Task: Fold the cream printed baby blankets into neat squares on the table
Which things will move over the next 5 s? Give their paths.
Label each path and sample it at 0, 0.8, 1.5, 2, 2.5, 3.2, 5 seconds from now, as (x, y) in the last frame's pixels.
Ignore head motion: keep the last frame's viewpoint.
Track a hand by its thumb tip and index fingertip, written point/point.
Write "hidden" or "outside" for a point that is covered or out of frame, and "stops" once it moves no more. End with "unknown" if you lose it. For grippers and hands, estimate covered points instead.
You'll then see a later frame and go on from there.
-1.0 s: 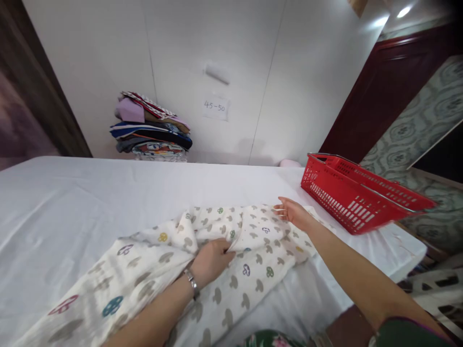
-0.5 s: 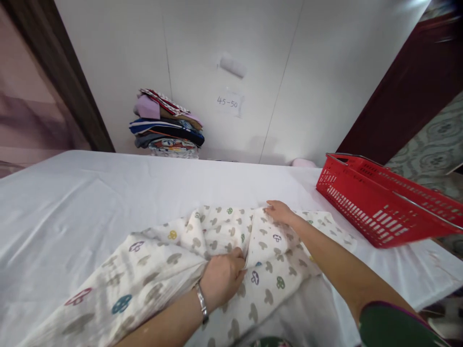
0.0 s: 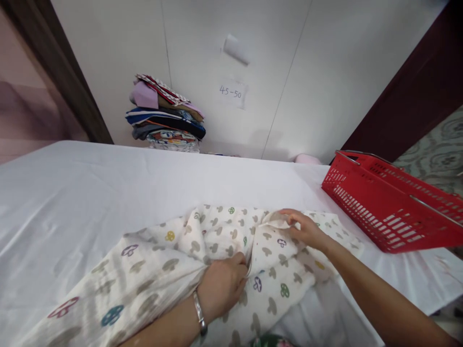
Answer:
cream mushroom-print baby blanket: (203, 249) (204, 251) (205, 249) (205, 249) (206, 249) (229, 283) (233, 259)
left hand: (244, 279)/(240, 284) (244, 277)/(241, 283) (244, 278)/(241, 284) (244, 278)/(241, 284) (245, 278)/(242, 284) (242, 238)/(237, 246) (107, 220)/(95, 220)
right hand: (292, 228)/(290, 226) (292, 243)/(283, 233) (281, 216)/(281, 219) (277, 214)/(275, 213) (281, 209)/(280, 208) (335, 182)/(327, 181) (289, 200)/(291, 205)

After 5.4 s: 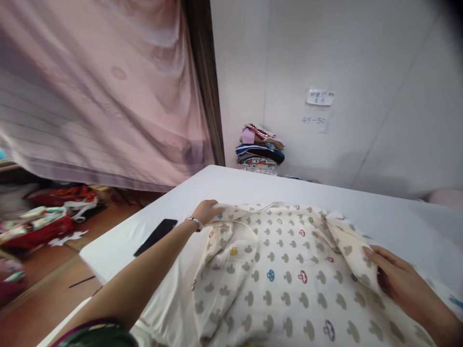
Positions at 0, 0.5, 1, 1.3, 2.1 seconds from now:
cream mushroom-print baby blanket: (289, 275) (294, 299) (306, 308) stops
left hand: (224, 210)/(220, 213) (293, 251)/(289, 252) (294, 261)/(289, 267) (296, 262)/(294, 267) (280, 248)/(289, 240)
right hand: (361, 253)/(363, 256) (302, 255)/(300, 255) (303, 261)/(301, 263) (301, 264)/(299, 266) (301, 268)/(297, 264)

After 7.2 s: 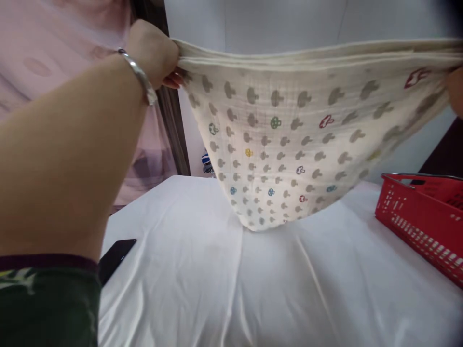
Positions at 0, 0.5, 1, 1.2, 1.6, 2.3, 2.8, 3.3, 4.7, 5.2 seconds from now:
cream mushroom-print baby blanket: hidden (276, 212) (266, 127) (265, 148) (256, 210) (259, 221) (256, 221) stops

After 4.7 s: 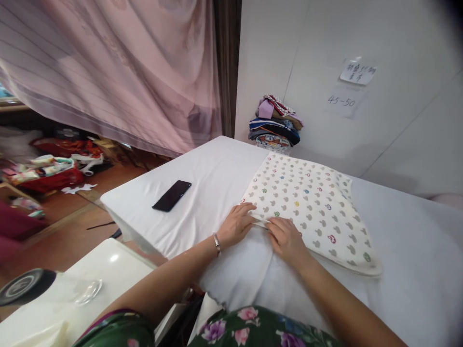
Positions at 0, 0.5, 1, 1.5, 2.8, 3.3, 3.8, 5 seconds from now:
cream mushroom-print baby blanket: (305, 202) (306, 203) (306, 205) (305, 204) (301, 198) (300, 199) (301, 199) (285, 201)
left hand: (254, 222)/(257, 224) (244, 218)/(250, 218) (238, 222)/(241, 221) (234, 220)/(240, 220) (237, 217)/(239, 215) (233, 217)/(236, 216) (228, 216)/(232, 218) unknown
right hand: (273, 231)/(265, 227) (274, 230)/(266, 228) (275, 230)/(268, 228) (273, 232)/(266, 231) (311, 242)/(308, 241) (343, 261)/(331, 256) (342, 262)/(330, 260) (352, 248)/(356, 235)

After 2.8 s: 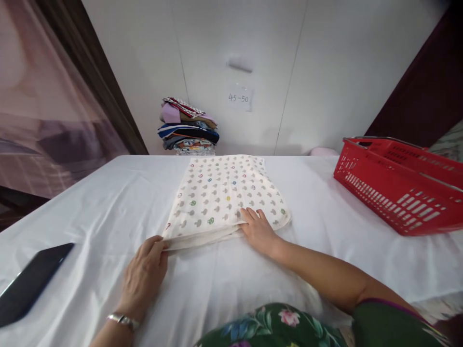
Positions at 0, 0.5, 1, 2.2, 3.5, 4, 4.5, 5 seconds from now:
cream mushroom-print baby blanket: (226, 195) (224, 196) (225, 196) (217, 203) (209, 211) (208, 207) (210, 205) (211, 210)
left hand: (163, 252)/(166, 247) (156, 255)/(163, 251) (148, 258)/(157, 256) unknown
right hand: (245, 228)/(245, 228) (270, 228)/(264, 229) (270, 229)/(264, 232) (273, 214)/(275, 201) (264, 170)/(268, 164) (255, 160)/(255, 155) (242, 154)/(240, 149) (247, 169)/(249, 171)

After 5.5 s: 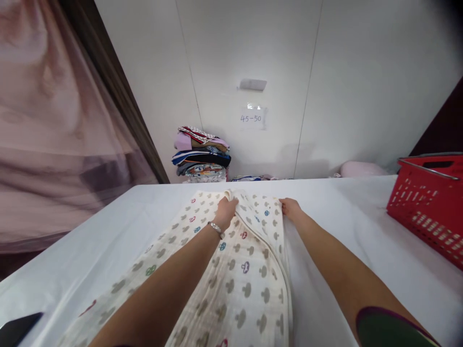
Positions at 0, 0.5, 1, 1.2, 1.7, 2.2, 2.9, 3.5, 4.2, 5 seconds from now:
cream mushroom-print baby blanket: (210, 265) (212, 258) (212, 258) (211, 264) (225, 266) (221, 262) (219, 261) (218, 262) (221, 256) (213, 272)
left hand: (239, 201)/(238, 199) (269, 200)/(262, 193) (266, 203)/(263, 198) (229, 210)/(228, 205) (185, 214)/(180, 214) (182, 208)/(179, 213) (184, 211)/(178, 212) (181, 213)/(174, 215) (185, 213)/(177, 212) (144, 259)/(139, 256)
right hand: (278, 197)/(279, 196) (286, 195)/(281, 196) (287, 194)/(278, 198) (280, 200)/(279, 200) (278, 201)/(279, 198) (276, 199)/(277, 195) (274, 201)/(274, 196) (273, 205)/(275, 194) (278, 199)/(287, 192) (279, 258)/(293, 234)

